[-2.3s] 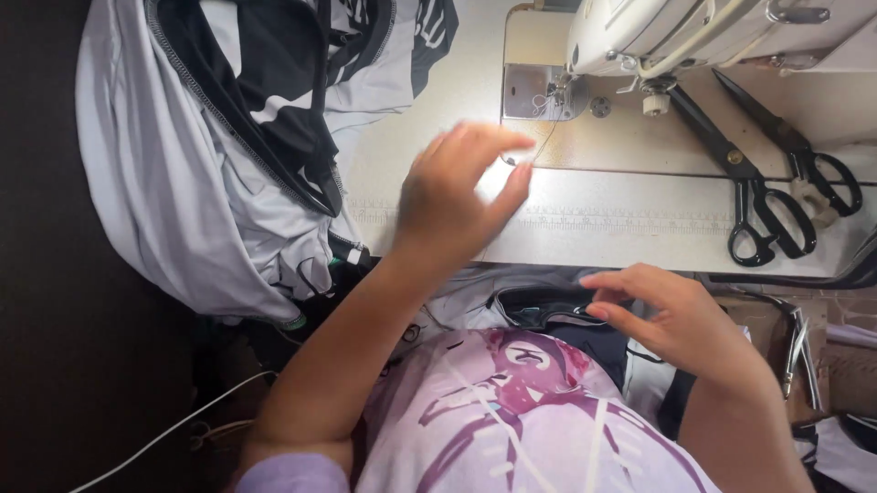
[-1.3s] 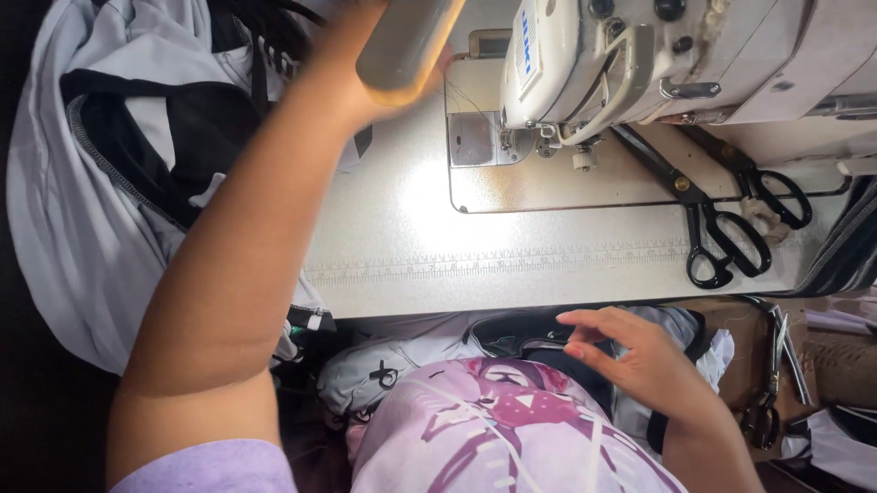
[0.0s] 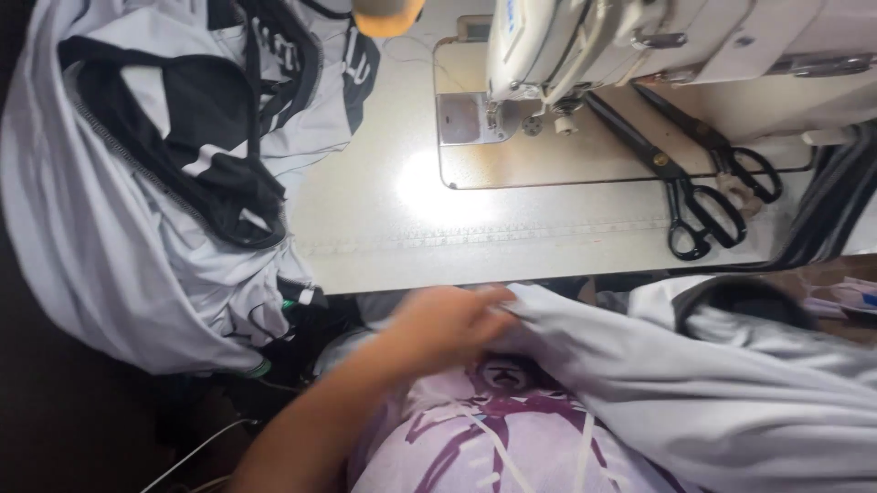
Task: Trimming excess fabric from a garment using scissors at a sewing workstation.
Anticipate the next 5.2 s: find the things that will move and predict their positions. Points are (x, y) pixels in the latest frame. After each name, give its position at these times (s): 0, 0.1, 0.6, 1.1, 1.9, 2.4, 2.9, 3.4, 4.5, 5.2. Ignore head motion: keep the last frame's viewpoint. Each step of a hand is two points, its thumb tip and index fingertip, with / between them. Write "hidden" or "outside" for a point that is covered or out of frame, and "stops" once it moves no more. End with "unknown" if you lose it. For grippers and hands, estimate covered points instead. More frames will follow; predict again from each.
black tailor's scissors with gold pivot: (662, 162) (662, 162) (662, 162) (661, 161) (545, 257) (511, 247) (515, 245) (570, 265) (510, 238) (515, 231)
white jersey with dark trim and green band: (658, 363) (595, 341) (320, 165) (306, 162) (295, 168) (278, 160) (281, 160) (259, 157) (259, 149) (259, 147)
left hand: (497, 318)/(504, 306) (339, 278)/(360, 266) (282, 136)/(281, 111) (404, 177)/(402, 164) (389, 199)/(371, 154) (418, 216)/(395, 153) (387, 231)/(389, 209) (74, 141)/(49, 76) (403, 206)/(358, 140) (384, 197)/(376, 171)
right hand: (827, 310)/(821, 302) (777, 304)/(773, 298) (655, 221)/(684, 181) (680, 241)/(702, 202) (551, 352)/(571, 295) (528, 336)/(549, 282) (532, 314)/(548, 290) (557, 346)/(583, 286) (508, 317)/(546, 271) (516, 295)/(545, 280)

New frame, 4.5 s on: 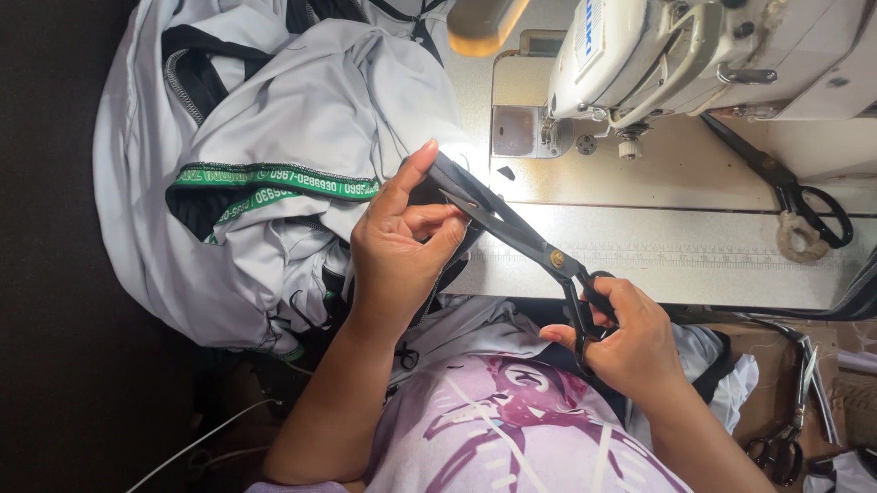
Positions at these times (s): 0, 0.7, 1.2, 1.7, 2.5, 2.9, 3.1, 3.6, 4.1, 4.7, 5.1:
black tailor's scissors with gold pivot: (556, 259) (563, 253) (621, 275) (640, 282) (617, 289) (684, 330) (604, 290) (544, 264) (540, 259) (547, 262) (546, 264)
white jersey with dark trim and green band: (329, 151) (330, 149) (354, 169) (354, 172) (357, 146) (359, 142) (353, 147) (334, 158) stops
left hand: (461, 218)/(427, 152) (444, 208)/(440, 183) (472, 416)/(478, 393) (348, 254)/(384, 309) (370, 140)/(394, 137) (438, 180)/(431, 177) (455, 198)/(429, 151) (445, 230)/(369, 132) (461, 236)/(392, 133) (452, 228)/(382, 150) (475, 259)/(383, 150)
right hand: (546, 338)/(591, 296) (558, 317)/(590, 305) (612, 349)/(631, 329) (624, 362)/(641, 326) (641, 364)/(667, 331) (660, 402)/(674, 372) (586, 375)/(619, 330) (536, 334)/(576, 303) (536, 326)/(570, 298) (542, 326)/(575, 304) (538, 331)/(575, 304)

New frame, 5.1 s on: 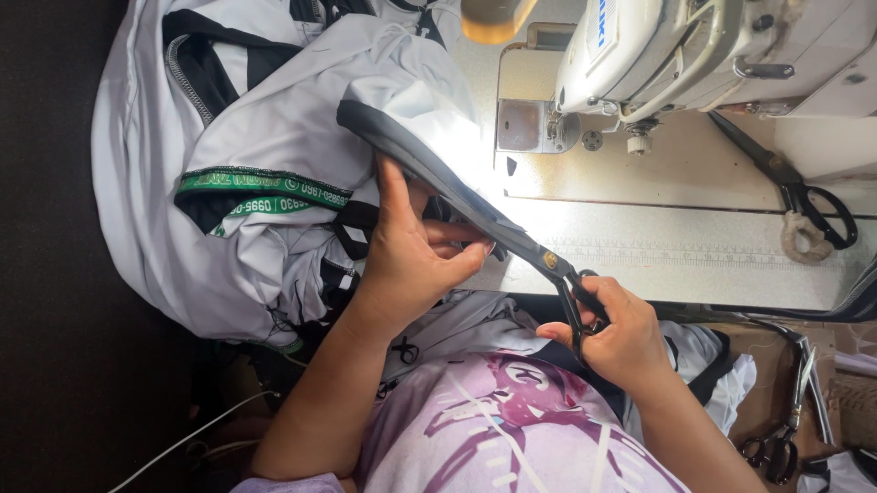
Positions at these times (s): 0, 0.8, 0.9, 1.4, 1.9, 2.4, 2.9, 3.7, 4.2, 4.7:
black tailor's scissors with gold pivot: (550, 260) (551, 270) (550, 270) (553, 269) (554, 274) (554, 271) (558, 273) (558, 271) (559, 272) (565, 295)
left hand: (480, 254)/(388, 141) (465, 241)/(353, 142) (471, 252)/(361, 145) (476, 248)/(361, 145) (499, 266)/(396, 163) (508, 267)/(412, 164) (468, 237)/(393, 153) (496, 253)/(381, 153) (522, 278)/(423, 171) (411, 173)/(435, 151)
right hand: (541, 328)/(578, 301) (542, 334)/(578, 310) (540, 337)/(577, 310) (548, 330)/(576, 312) (545, 351)/(581, 300) (547, 342)/(580, 309) (552, 340)/(582, 315) (552, 336)/(584, 319) (550, 346)/(587, 303) (566, 354)/(606, 338)

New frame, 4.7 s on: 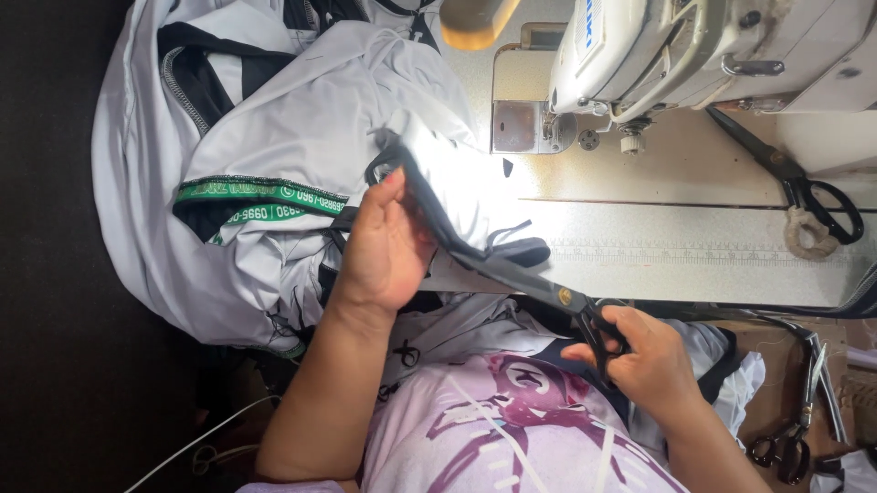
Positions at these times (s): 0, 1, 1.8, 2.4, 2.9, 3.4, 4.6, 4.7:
black tailor's scissors with gold pivot: (565, 297) (564, 284) (564, 285) (563, 282) (565, 280) (559, 283) (662, 274) (666, 272)
white jersey with dark trim and green band: (343, 157) (340, 159) (341, 158) (343, 159) (344, 157) (344, 158) (368, 176) (368, 174)
left hand: (403, 180)/(428, 156) (485, 262)/(378, 163) (485, 257)/(379, 157) (511, 275)/(420, 191) (475, 241)/(422, 181) (492, 266)/(396, 156) (512, 358)/(528, 318) (479, 321)/(469, 311)
right hand: (566, 357)/(606, 340) (554, 358)/(594, 309) (559, 350)/(594, 326) (555, 357)/(594, 306) (559, 344)/(596, 331) (553, 358)/(585, 312) (620, 336)/(646, 314) (620, 337)/(648, 316)

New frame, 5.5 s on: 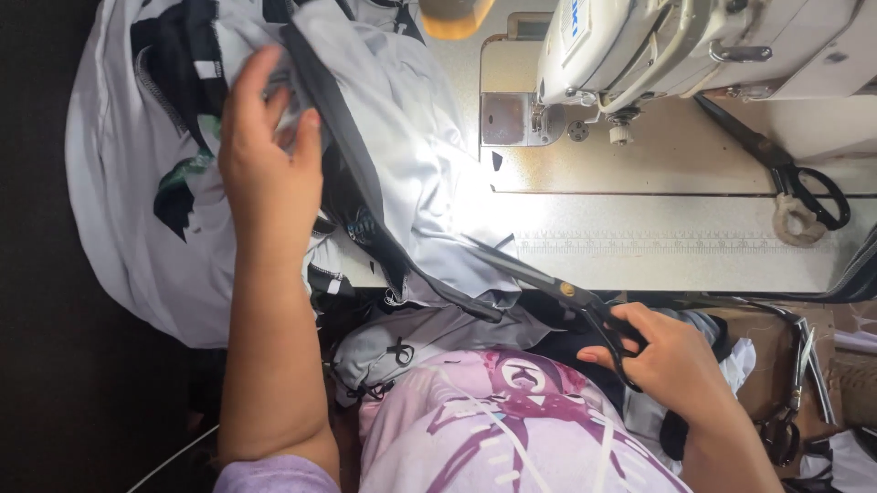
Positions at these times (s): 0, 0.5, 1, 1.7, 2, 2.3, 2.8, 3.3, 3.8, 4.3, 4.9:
black tailor's scissors with gold pivot: (567, 290) (604, 275) (563, 268) (556, 268) (556, 264) (557, 267) (557, 263) (558, 265) (553, 267) stops
white jersey with dark trim and green band: (356, 164) (346, 166) (321, 162) stops
left hand: (301, 123)/(280, 71) (376, 162)/(337, 205) (439, 217)/(345, 101) (475, 239)/(362, 124) (476, 238)/(360, 126) (484, 247)/(374, 134) (504, 263)/(405, 146) (461, 222)/(374, 138) (479, 247)/(410, 159) (498, 271)/(452, 209) (451, 216)/(411, 170)
right hand: (583, 361)/(610, 329) (589, 351)/(615, 307) (545, 344)/(594, 313) (541, 343)/(586, 309) (545, 330)/(597, 329) (544, 339)/(592, 324) (543, 338)/(593, 325) (546, 335)/(597, 330) (541, 337)/(595, 331) (542, 345)/(589, 326) (545, 335)/(603, 335)

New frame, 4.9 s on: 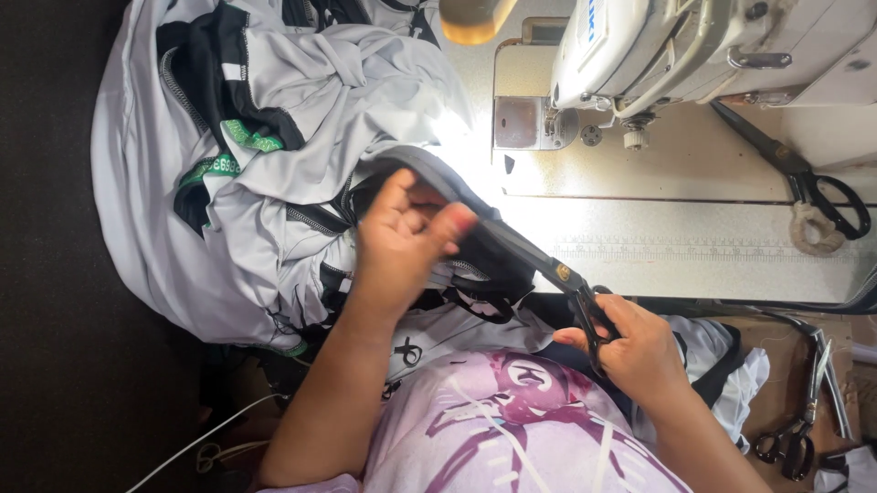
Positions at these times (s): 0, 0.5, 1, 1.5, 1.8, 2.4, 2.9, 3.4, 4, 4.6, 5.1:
black tailor's scissors with gold pivot: (562, 273) (560, 273) (558, 268) (558, 262) (559, 264) (557, 259) (556, 266) (555, 261) (556, 258) (572, 287) (585, 277)
left hand: (463, 215)/(424, 169) (457, 218)/(383, 137) (481, 246)/(419, 161) (491, 246)/(420, 165) (504, 270)/(429, 176) (502, 266)/(438, 190) (449, 206)/(435, 186) (472, 223)/(460, 199) (484, 237)/(474, 210) (434, 231)/(452, 226) (478, 218)/(448, 211)
right hand: (554, 337)/(613, 339) (554, 338)/(610, 340) (547, 342)/(596, 331) (551, 328)/(588, 325) (545, 332)/(581, 312) (549, 322)/(579, 310) (549, 328)/(581, 313) (546, 327)/(580, 311) (546, 329)/(579, 310) (571, 359)/(591, 342) (576, 358)/(595, 337)

